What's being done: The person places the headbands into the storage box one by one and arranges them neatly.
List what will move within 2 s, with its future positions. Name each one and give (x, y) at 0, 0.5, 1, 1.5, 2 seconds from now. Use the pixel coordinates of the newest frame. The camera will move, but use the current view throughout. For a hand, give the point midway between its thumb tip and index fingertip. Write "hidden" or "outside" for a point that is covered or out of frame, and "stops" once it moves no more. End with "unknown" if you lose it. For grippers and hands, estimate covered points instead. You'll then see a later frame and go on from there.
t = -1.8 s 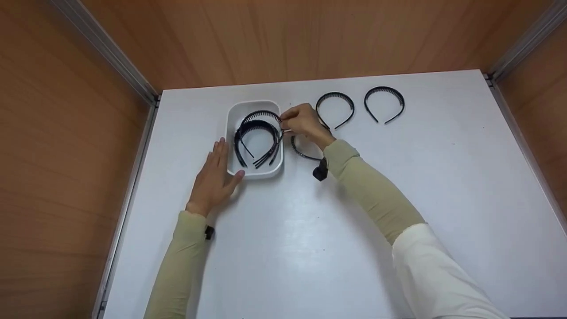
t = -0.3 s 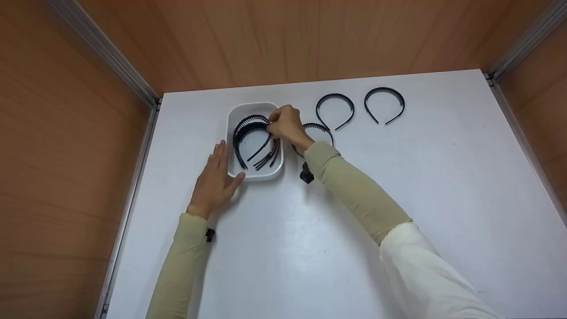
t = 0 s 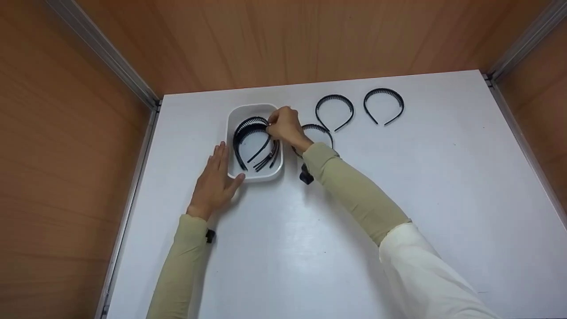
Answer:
right hand: (264, 126) (265, 127) (266, 126) (268, 123) (277, 118)

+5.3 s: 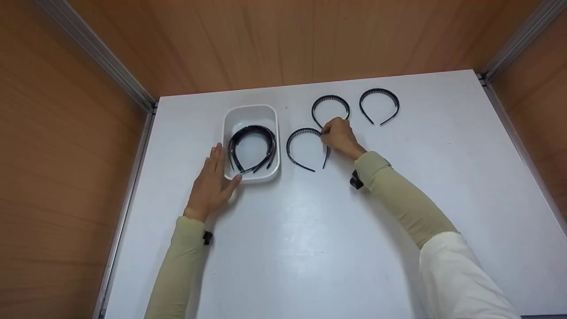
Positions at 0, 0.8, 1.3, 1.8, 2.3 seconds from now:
black toothed headband: (307, 148) (307, 142) (305, 135) (300, 130) (294, 127)
right hand: (319, 136) (318, 132) (318, 126) (315, 123) (309, 120)

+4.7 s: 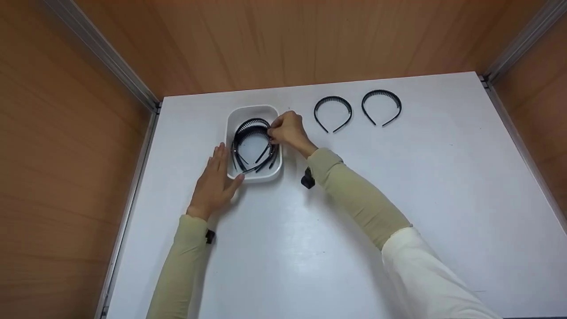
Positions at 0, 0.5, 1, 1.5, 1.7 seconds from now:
right hand: (265, 131) (267, 131) (269, 130) (274, 125) (280, 122)

